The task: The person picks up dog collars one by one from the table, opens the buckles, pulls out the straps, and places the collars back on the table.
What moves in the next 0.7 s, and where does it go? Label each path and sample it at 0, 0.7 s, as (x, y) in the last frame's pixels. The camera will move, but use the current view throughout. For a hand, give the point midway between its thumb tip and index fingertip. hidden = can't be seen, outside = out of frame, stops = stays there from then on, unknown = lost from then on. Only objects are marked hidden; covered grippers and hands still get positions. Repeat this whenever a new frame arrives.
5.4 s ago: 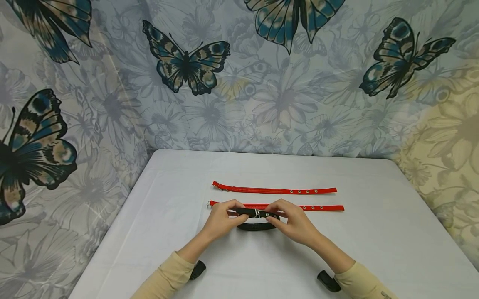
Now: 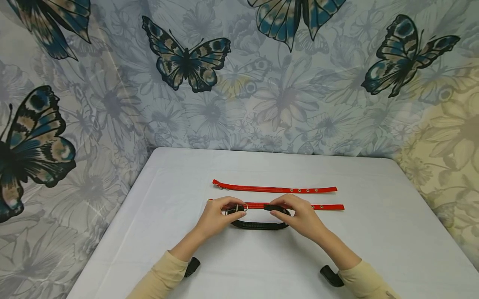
left hand: (252, 210) (234, 207)
right hand: (278, 212) (316, 203)

